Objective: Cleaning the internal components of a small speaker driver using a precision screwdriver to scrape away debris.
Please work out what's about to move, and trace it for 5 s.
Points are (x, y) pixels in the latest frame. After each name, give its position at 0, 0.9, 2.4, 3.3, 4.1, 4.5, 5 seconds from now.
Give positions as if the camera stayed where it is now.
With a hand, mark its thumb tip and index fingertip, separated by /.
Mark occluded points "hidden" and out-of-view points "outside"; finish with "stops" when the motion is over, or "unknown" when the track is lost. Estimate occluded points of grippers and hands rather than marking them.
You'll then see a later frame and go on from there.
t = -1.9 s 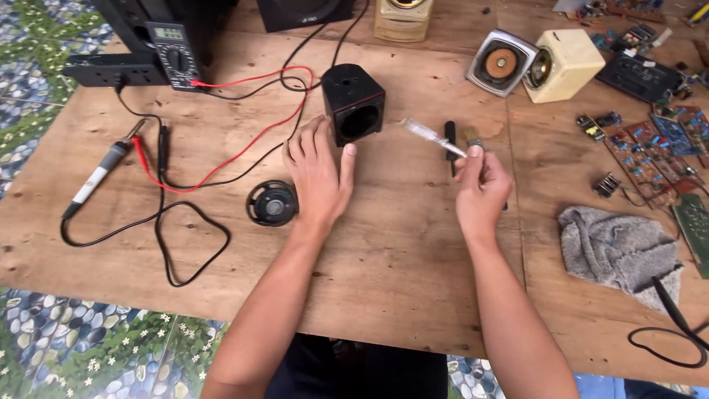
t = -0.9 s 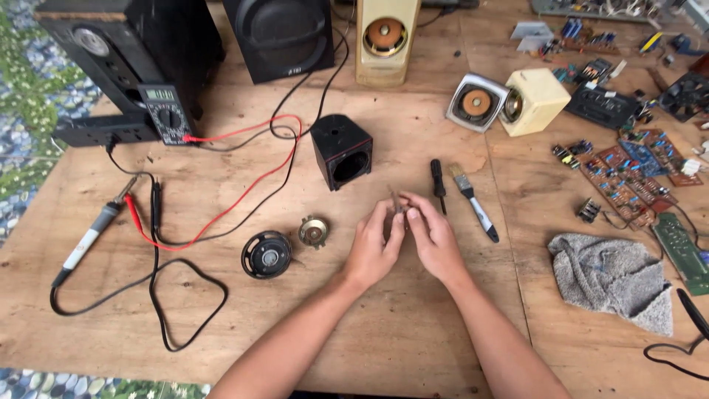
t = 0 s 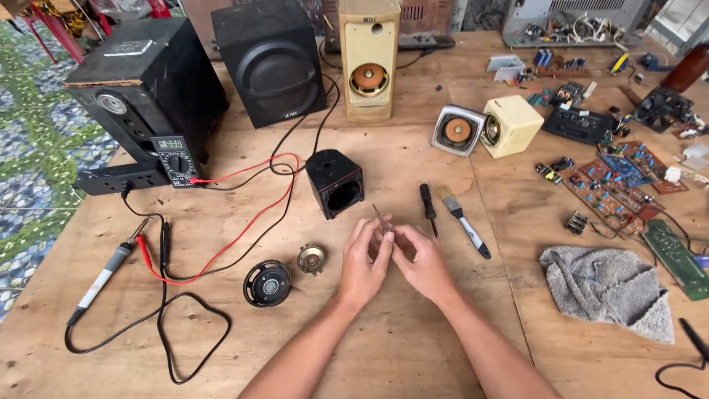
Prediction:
clear-handled tester screwdriver: (383, 226) (389, 232) (392, 232) (393, 228) (394, 229) (397, 224) (398, 221)
left hand: (389, 233)/(393, 214) (390, 235)/(392, 222) (393, 238)/(397, 222) (387, 232)/(394, 219) (383, 231)/(393, 224) (385, 236)/(394, 224) (397, 247)/(398, 230)
right hand: (388, 242)/(383, 236) (389, 240)/(388, 239) (394, 240)/(381, 234) (391, 240)/(390, 232) (389, 242)/(397, 234) (393, 239)/(395, 231) (393, 233)/(404, 230)

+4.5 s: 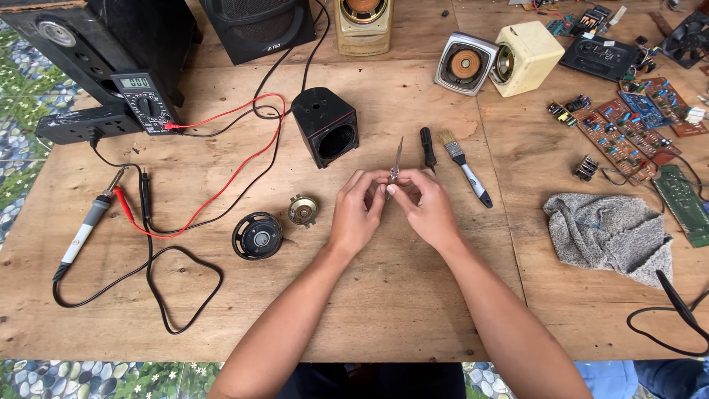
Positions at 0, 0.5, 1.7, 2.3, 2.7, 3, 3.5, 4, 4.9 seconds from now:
left hand: (382, 186)/(392, 173) (395, 198)/(396, 180) (383, 192)/(390, 185) (383, 196)/(390, 188) (385, 199)/(390, 190) (380, 196)/(388, 190) (385, 193)/(388, 188) (385, 198)/(387, 191) (381, 198)/(384, 190)
right hand: (390, 190)/(393, 181) (390, 184)/(402, 180) (395, 181)/(389, 173) (389, 188)/(387, 179) (391, 189)/(384, 182) (389, 190)/(377, 185) (390, 185)/(387, 177) stops

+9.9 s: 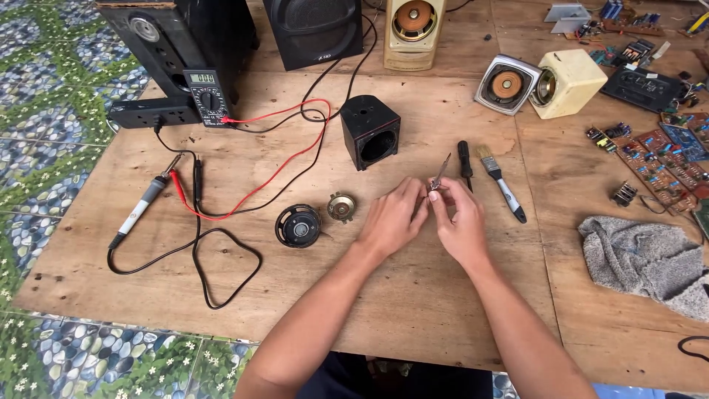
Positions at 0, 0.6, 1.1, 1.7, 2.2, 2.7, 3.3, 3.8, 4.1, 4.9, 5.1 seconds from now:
clear-handled tester screwdriver: (435, 184) (435, 186) (433, 188) (432, 190) (431, 193) (427, 198) (436, 192) (436, 188) (438, 188) (441, 183) (440, 183)
right hand: (434, 192)/(431, 182) (430, 194)/(431, 190) (427, 195)/(431, 194) (428, 196)/(433, 199) (425, 198)/(430, 199) (422, 201)/(428, 194) (434, 195)/(443, 188) (433, 193)/(439, 182) (435, 190)/(432, 185) stops

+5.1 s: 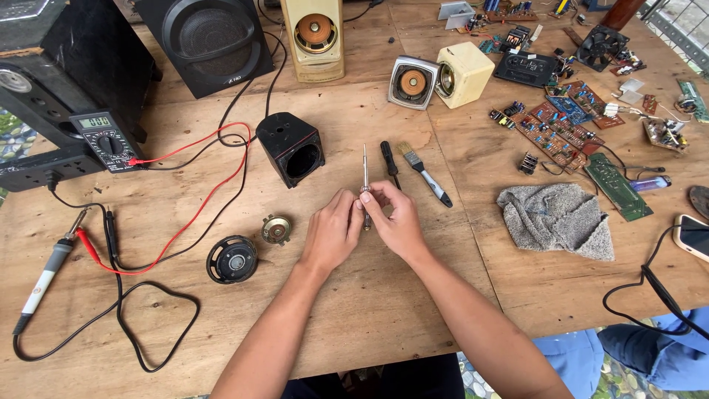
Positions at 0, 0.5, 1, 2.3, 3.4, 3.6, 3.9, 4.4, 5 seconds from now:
left hand: (360, 203)/(358, 213) (359, 201)/(358, 210) (364, 212)/(360, 207) stops

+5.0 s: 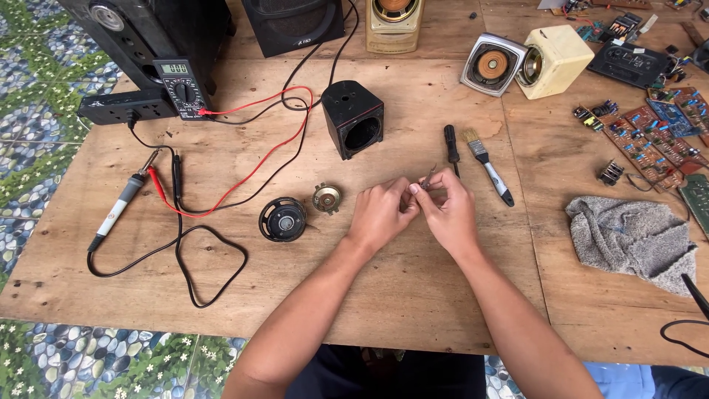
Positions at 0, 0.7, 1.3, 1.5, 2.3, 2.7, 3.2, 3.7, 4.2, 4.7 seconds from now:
left hand: (413, 197)/(406, 201) (413, 198)/(410, 201) (411, 202)/(408, 204) (411, 204)/(408, 206) (410, 203)/(404, 203) (411, 202)/(405, 201) (409, 200)/(404, 199) (427, 198)/(419, 190) (421, 207)/(415, 196) (426, 207)/(418, 202)
right hand: (416, 187)/(425, 188) (416, 186)/(423, 186) (416, 189)/(425, 190) (414, 188)/(422, 189) (413, 188)/(424, 190) (415, 186)/(427, 189) (414, 185)/(429, 188) (420, 180)/(434, 182) (435, 229)/(452, 199) outside

